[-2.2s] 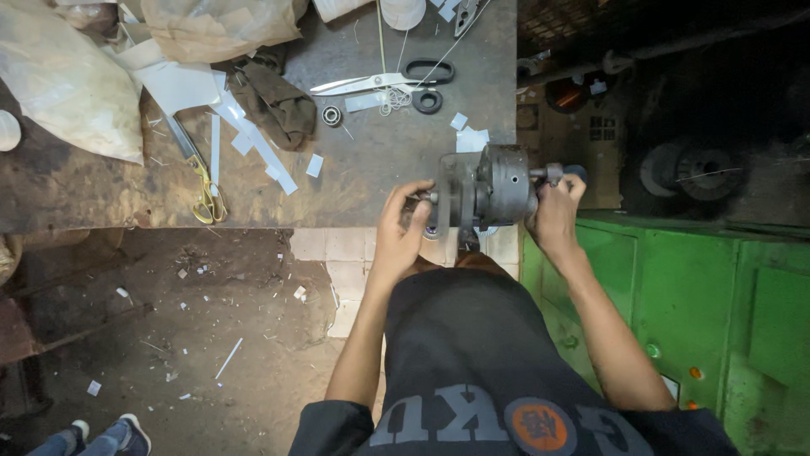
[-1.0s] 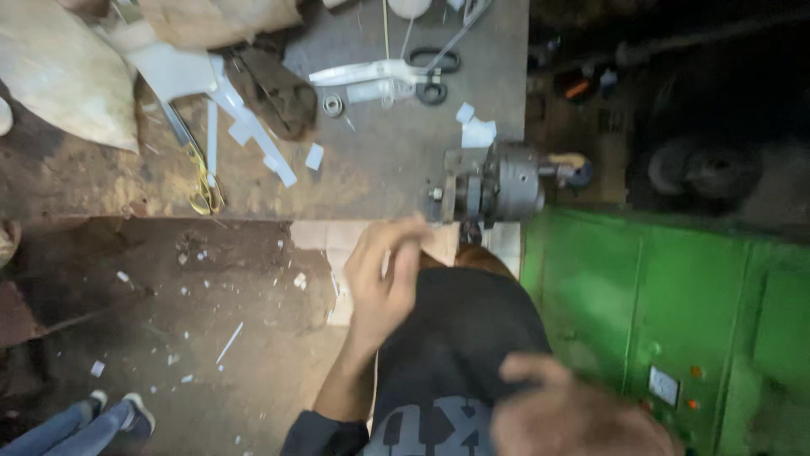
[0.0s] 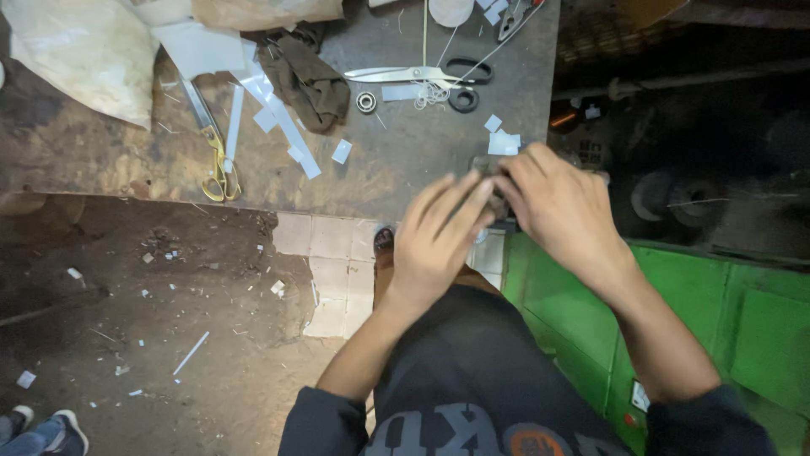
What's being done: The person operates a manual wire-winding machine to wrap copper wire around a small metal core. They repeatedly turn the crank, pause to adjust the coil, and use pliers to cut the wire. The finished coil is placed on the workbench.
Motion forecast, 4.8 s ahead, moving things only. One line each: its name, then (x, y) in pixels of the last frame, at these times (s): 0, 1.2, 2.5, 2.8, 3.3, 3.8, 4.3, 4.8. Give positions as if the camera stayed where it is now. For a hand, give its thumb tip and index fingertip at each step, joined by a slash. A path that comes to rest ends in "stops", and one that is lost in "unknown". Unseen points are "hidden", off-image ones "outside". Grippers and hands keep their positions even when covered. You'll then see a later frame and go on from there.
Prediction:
metal winding core with side plates: (487, 177) (496, 183) (490, 189) (505, 197) (512, 197) (516, 185) (512, 206) (512, 206)
left hand: (486, 214)/(473, 180) (476, 189)/(474, 177) (464, 198)/(463, 192) (473, 181)/(474, 175) (476, 177)/(479, 172) (473, 189)/(476, 184) (462, 239)/(456, 214) (462, 268)/(471, 264)
right hand: (494, 185)/(507, 173) (476, 252)/(478, 238) (517, 132)/(523, 114) (552, 167)/(562, 151) (499, 290)/(503, 273) (489, 272)/(490, 261) (477, 290)/(474, 276) (578, 197)/(589, 174)

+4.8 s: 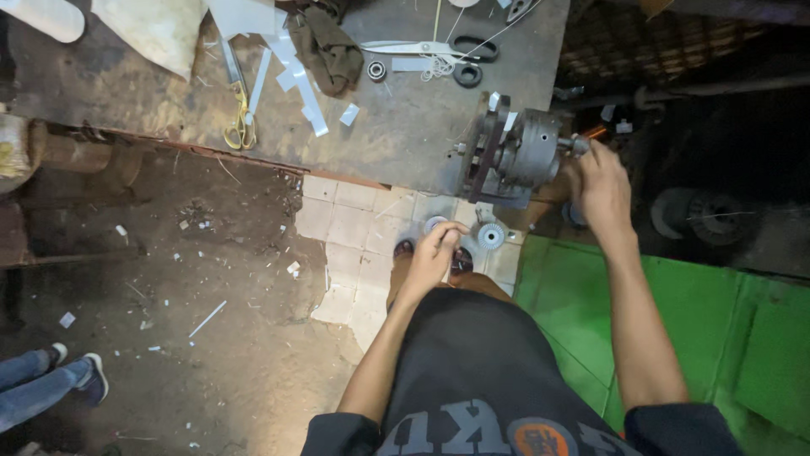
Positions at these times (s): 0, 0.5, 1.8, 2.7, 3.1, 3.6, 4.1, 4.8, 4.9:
metal crank handle: (580, 147) (582, 154) (607, 113) (574, 169) (584, 112) (589, 175) (578, 152) (590, 183) (578, 192)
metal winding core with side plates: (485, 148) (480, 162) (468, 156) (478, 159) (473, 155) (464, 145) (478, 157) (464, 149) (469, 154)
left hand: (456, 235)/(465, 234) (458, 238)/(466, 240) (451, 243)/(457, 250) stops
right hand: (569, 169)/(578, 143) (575, 159)/(573, 142) (644, 96)/(650, 82) (557, 196)/(561, 185) (598, 88)/(605, 81) (611, 216)/(611, 193) (567, 153)/(568, 149) (602, 227)/(604, 203) (582, 248)/(579, 227)

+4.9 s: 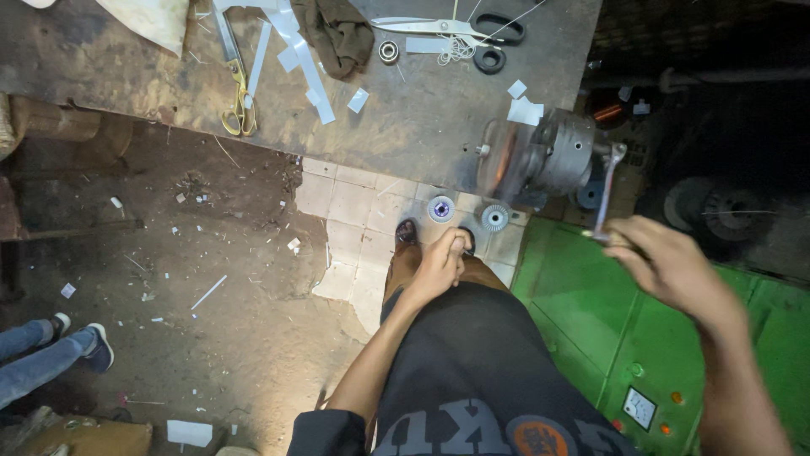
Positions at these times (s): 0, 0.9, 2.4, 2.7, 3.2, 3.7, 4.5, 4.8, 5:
metal crank handle: (606, 193) (645, 122) (601, 190) (609, 152) (645, 125) (599, 165) (619, 180) (601, 161) (601, 133)
right hand: (607, 257)/(606, 232) (685, 127)/(700, 104) (603, 248)/(600, 238) (596, 165)/(598, 160) (695, 128)/(704, 109) (582, 203)/(583, 189) (636, 240)/(637, 208) (584, 198)/(589, 185) (612, 127)/(612, 111)

